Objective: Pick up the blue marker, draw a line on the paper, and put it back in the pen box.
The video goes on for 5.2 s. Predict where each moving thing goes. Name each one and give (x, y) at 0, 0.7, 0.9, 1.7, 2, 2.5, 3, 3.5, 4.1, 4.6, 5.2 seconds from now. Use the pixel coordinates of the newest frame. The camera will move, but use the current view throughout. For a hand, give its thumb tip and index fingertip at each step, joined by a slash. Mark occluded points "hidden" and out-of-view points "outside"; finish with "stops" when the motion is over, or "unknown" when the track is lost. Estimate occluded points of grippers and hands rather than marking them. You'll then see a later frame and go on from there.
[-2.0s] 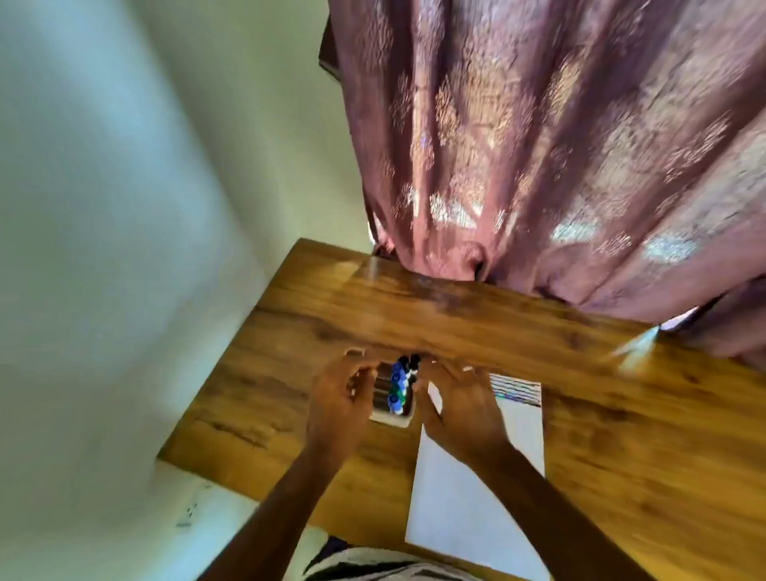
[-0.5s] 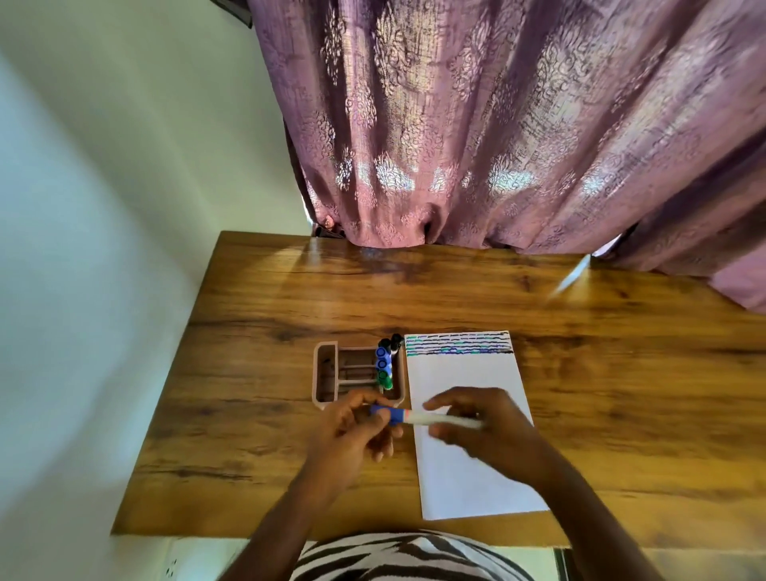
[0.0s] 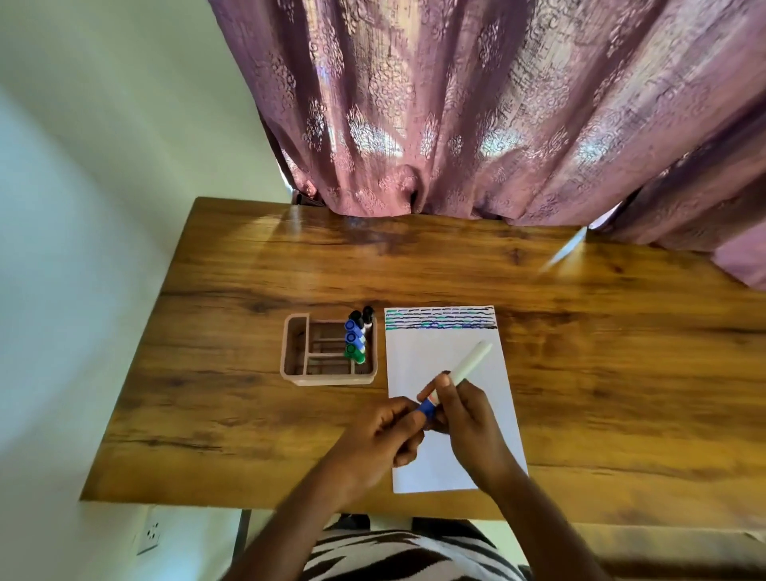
white marker with blue cap: (455, 379) (446, 415) (464, 426) (424, 375) (423, 376) (422, 376) (424, 375) (426, 373) (427, 373) (463, 347) (471, 398)
left hand: (422, 413)/(434, 432) (417, 440)/(399, 412) (427, 434)/(401, 386) (427, 431)/(405, 388) (427, 434)/(404, 390) (428, 435)/(404, 391) (428, 435)/(405, 391) (429, 434)/(406, 392) (429, 434)/(405, 391) (431, 427)/(407, 370) (399, 419)/(407, 405)
right hand: (439, 378)/(419, 401) (423, 391)/(426, 388) (433, 402)/(440, 394) (402, 360)/(417, 362) (400, 361)/(415, 364) (399, 360)/(415, 363) (399, 360)/(414, 361) (400, 358)/(415, 358) (403, 356)/(417, 357) (430, 340)/(436, 343) (444, 395)/(445, 402)

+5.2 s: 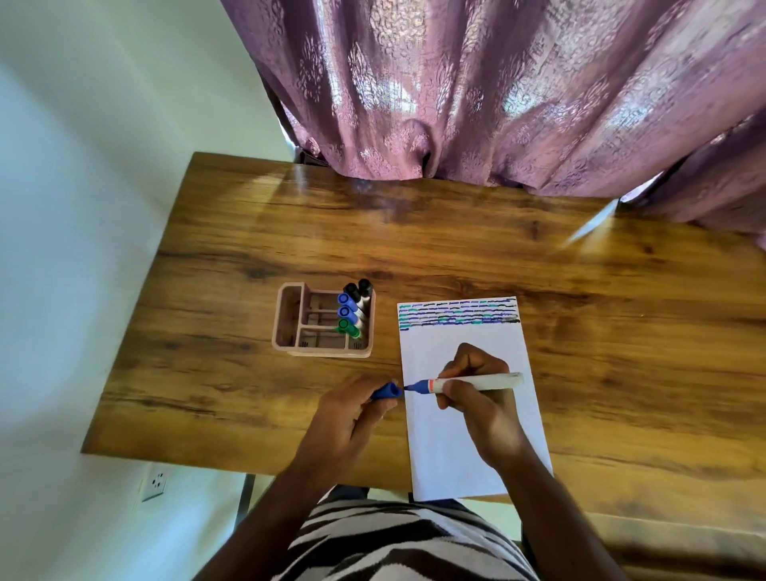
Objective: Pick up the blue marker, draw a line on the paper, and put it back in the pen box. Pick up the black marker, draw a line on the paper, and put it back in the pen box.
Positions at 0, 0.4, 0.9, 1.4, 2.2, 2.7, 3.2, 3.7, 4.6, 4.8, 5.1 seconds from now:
white marker with blue cap: (467, 383) (434, 388) (371, 383) (246, 340) (282, 341) stops
white marker with black cap: (364, 290) (364, 290) (364, 290) (364, 290) (364, 290) (364, 290) (367, 290) (406, 298) (515, 328) (509, 344) (453, 352)
left hand: (391, 399)/(399, 385) (397, 403)/(402, 388) (338, 395)/(332, 391) (208, 341)/(209, 339) (285, 348)/(280, 333) (267, 351)/(256, 344) (335, 288)/(336, 291) (417, 307)/(412, 287) (448, 380)/(455, 402) (418, 378)/(417, 404) (430, 383)/(411, 346)
right hand: (438, 378)/(439, 385) (416, 389)/(415, 392) (356, 383)/(355, 385) (328, 363)/(329, 333) (338, 364)/(326, 363) (363, 345)/(359, 346) (368, 296)/(366, 272) (420, 308)/(415, 274) (513, 314)/(491, 337) (474, 322)/(478, 336) (427, 333)/(434, 326)

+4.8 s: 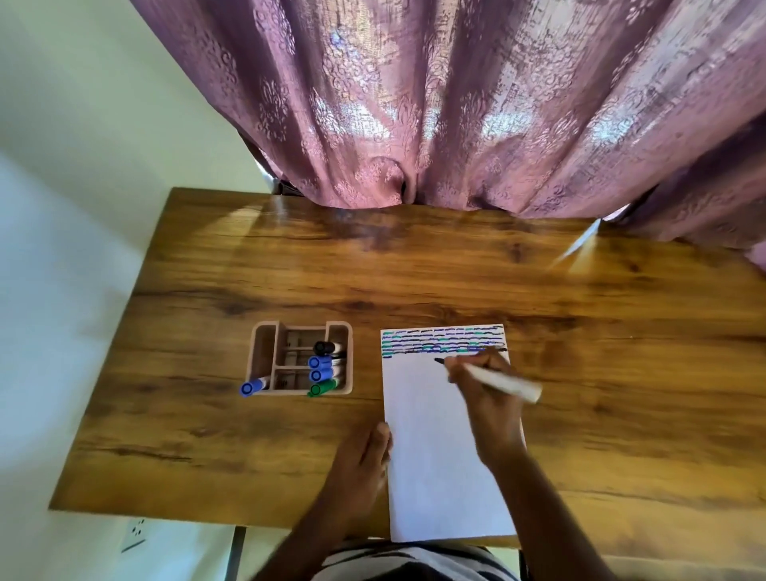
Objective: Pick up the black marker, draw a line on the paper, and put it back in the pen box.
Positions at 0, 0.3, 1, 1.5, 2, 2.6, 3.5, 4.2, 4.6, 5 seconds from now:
white marker with black cap: (491, 379) (434, 385) (413, 383) (412, 381) (414, 380) (415, 380) (418, 380) (446, 360) (466, 410) (465, 439)
left hand: (396, 420)/(398, 447) (413, 420)/(393, 380) (417, 433)/(385, 377) (417, 434)/(387, 380) (418, 434)/(387, 379) (417, 433)/(385, 381) (416, 433)/(385, 380) (417, 432)/(385, 372) (389, 418)/(398, 406) (394, 433)/(402, 418)
right hand: (453, 357)/(458, 371) (408, 368)/(415, 359) (387, 373)/(402, 372) (384, 371)/(402, 366) (387, 368)/(404, 366) (390, 367)/(405, 366) (393, 366)/(409, 364) (415, 353)/(422, 358) (443, 400)/(436, 398) (434, 421)/(427, 427)

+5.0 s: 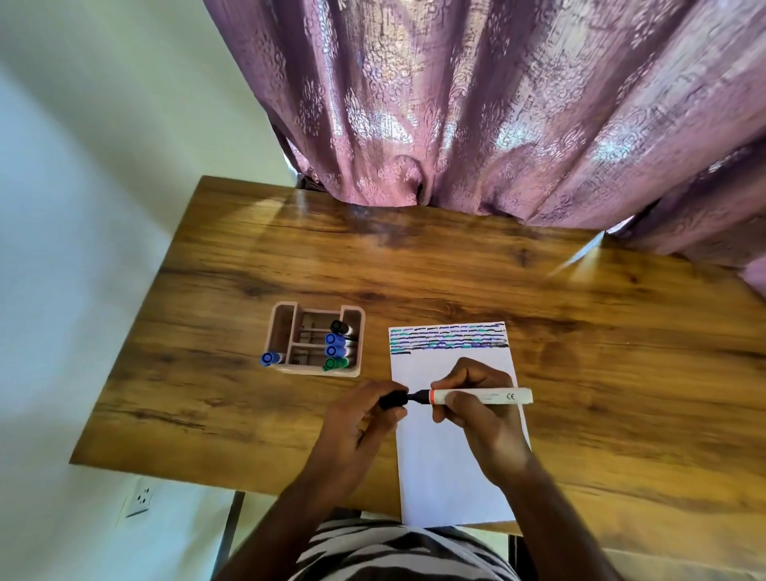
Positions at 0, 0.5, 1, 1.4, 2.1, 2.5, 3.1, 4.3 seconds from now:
white marker with black cap: (470, 397) (435, 391) (385, 376) (211, 317) (273, 340) (268, 351) hidden (268, 350)
white marker with black cap: (342, 328) (342, 328) (342, 328) (342, 328) (342, 328) (342, 328) (342, 328) (431, 370)
left hand: (402, 405)/(410, 393) (397, 408)/(403, 403) (341, 391)/(341, 372) (196, 315)/(190, 302) (264, 352)/(277, 324) (260, 363)/(276, 332) (275, 338)/(283, 329) (382, 366)/(392, 376)
right hand: (441, 392)/(434, 398) (418, 389)/(428, 398) (379, 379)/(372, 370) (336, 364)/(332, 347) (347, 358)/(341, 346) (351, 362)/(344, 348) (358, 330)/(340, 305) (430, 371)/(429, 362)

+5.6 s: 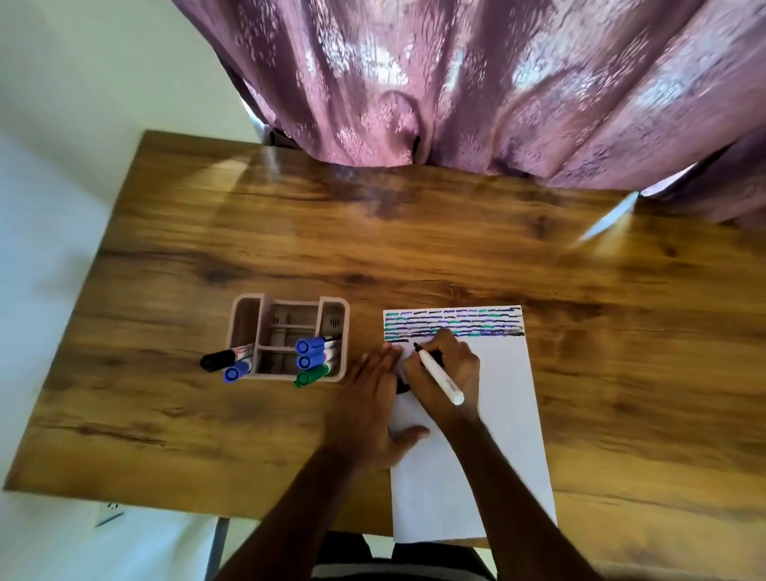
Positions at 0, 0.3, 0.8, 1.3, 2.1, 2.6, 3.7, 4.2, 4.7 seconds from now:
white marker with black cap: (439, 375) (433, 371) (431, 370) (434, 367) (435, 367) (437, 367) (440, 365) (464, 348) (539, 427)
left hand: (430, 425)/(400, 351) (427, 425)/(398, 349) (427, 426)/(399, 350) (428, 425)/(397, 349) (427, 425)/(396, 350) (427, 426)/(396, 351) (427, 426)/(396, 351) (430, 424)/(404, 376) (406, 429)/(409, 397)
right hand: (409, 348)/(425, 349) (401, 347)/(419, 346) (399, 347)/(416, 346) (403, 345)/(420, 345) (408, 342)/(424, 340) (407, 339)/(425, 339) (414, 338)/(430, 341) (425, 334)/(437, 337) (490, 418)/(482, 417)

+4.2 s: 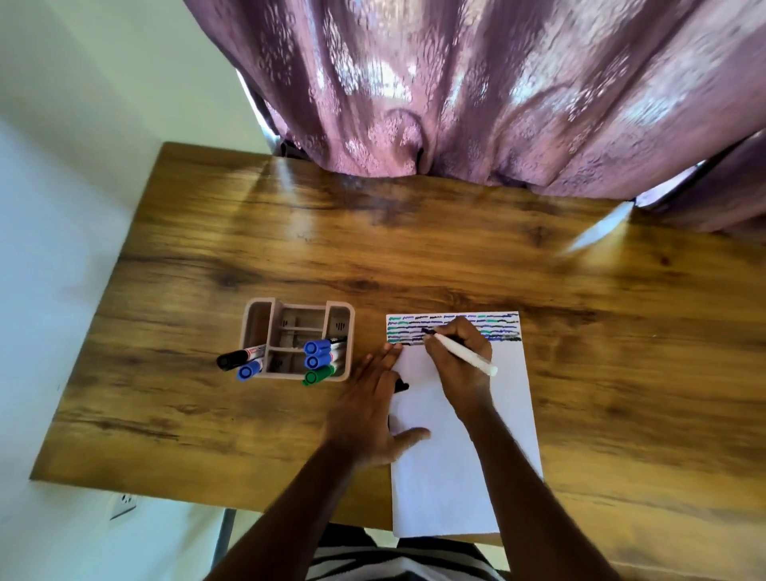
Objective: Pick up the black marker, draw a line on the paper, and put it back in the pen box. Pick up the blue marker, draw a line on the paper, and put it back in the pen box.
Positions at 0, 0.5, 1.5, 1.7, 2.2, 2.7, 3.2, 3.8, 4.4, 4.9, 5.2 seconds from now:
white marker with black cap: (462, 352) (521, 418) (445, 410) (409, 407) (253, 372) (220, 307) (235, 345) stops
blue-capped marker with black label: (323, 346) (323, 346) (323, 346) (323, 346) (323, 346) (323, 346) (323, 346) (323, 346) (379, 324) (442, 378) (468, 373)
left hand: (429, 424)/(405, 378) (405, 423)/(408, 394) (366, 444)/(382, 423) (334, 438)/(342, 415) (211, 371)/(192, 332) (186, 346)/(171, 335) (205, 367)/(202, 362) (263, 382)/(273, 370) (327, 354)/(335, 342) (393, 386)/(400, 395) (435, 411)/(440, 444)
right hand: (426, 339)/(436, 342) (478, 411)/(472, 411) (411, 424)/(403, 411) (369, 420)/(369, 411) (273, 398)/(258, 362) (224, 320)/(210, 301) (242, 346)/(237, 338) (340, 358)/(303, 336) (385, 316)/(356, 310) (454, 379)/(444, 367) (467, 357)/(435, 389)

